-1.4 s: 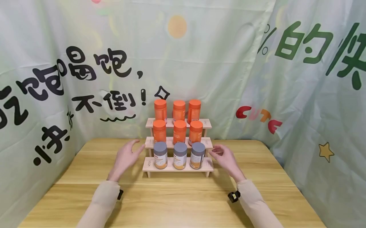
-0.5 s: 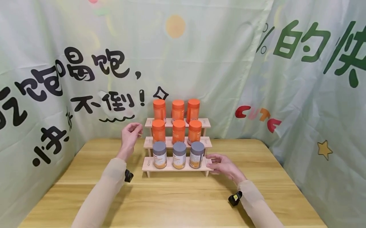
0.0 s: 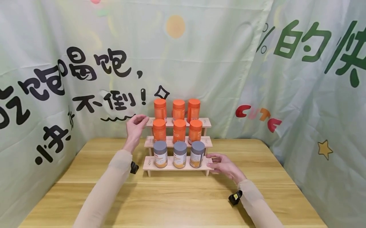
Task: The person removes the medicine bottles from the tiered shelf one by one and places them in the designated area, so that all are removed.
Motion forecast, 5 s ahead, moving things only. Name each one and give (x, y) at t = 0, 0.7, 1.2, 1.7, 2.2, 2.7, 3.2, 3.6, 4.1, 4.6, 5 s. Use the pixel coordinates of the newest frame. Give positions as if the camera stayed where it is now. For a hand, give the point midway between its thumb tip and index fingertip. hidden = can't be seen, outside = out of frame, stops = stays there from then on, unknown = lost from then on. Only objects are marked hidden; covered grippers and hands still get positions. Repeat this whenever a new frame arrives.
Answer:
orange medicine bottle: (161, 110) (161, 110) (161, 110) (161, 109) (159, 110) (151, 109) (138, 109) (135, 117) (134, 127) (137, 136) (137, 139)
left hand: (149, 117) (156, 107) (161, 105) (162, 104) (160, 104) (151, 102) (139, 103) (135, 110) (135, 121) (138, 131) (138, 134)

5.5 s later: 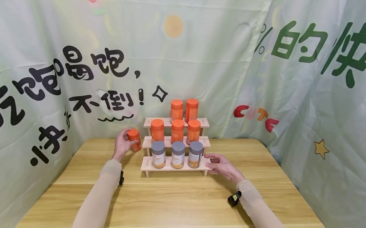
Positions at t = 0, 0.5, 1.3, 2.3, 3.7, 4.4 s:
left hand: (136, 135) (136, 135) (134, 122) (156, 105) (180, 106) (181, 102)

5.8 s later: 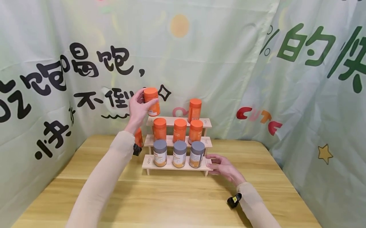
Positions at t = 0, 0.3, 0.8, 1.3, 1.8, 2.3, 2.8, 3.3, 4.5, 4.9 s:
orange medicine bottle: (152, 102) (144, 105) (134, 113) (127, 116) (119, 125) (117, 131) (120, 136) (124, 138) stops
left hand: (156, 94) (147, 97) (135, 105) (127, 109) (117, 118) (116, 125) (119, 130) (123, 132) (123, 133) (120, 130)

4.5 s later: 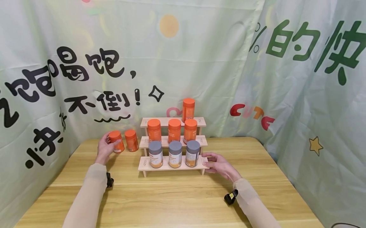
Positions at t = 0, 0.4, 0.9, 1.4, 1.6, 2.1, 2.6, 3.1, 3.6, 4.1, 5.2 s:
left hand: (117, 136) (114, 133) (113, 126) (127, 119) (130, 117) (141, 112) (153, 107) (166, 102) (177, 103) (187, 103) (190, 99)

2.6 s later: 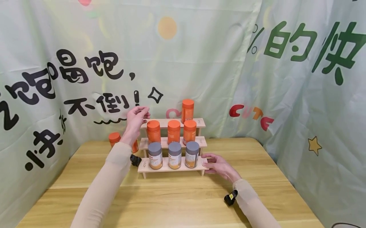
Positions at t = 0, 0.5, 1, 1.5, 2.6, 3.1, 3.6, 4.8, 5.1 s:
orange medicine bottle: (188, 110) (188, 110) (188, 110) (188, 110) (184, 108) (178, 103) (165, 102) (134, 108) (126, 112)
left hand: (152, 108) (165, 104) (176, 105) (186, 104) (189, 101) (182, 94) (169, 92) (135, 98) (128, 102)

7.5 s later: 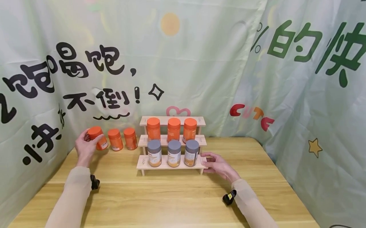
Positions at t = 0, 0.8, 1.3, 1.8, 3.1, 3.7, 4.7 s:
left hand: (97, 131) (97, 135) (97, 135) (95, 134) (122, 128) (140, 126) (155, 125)

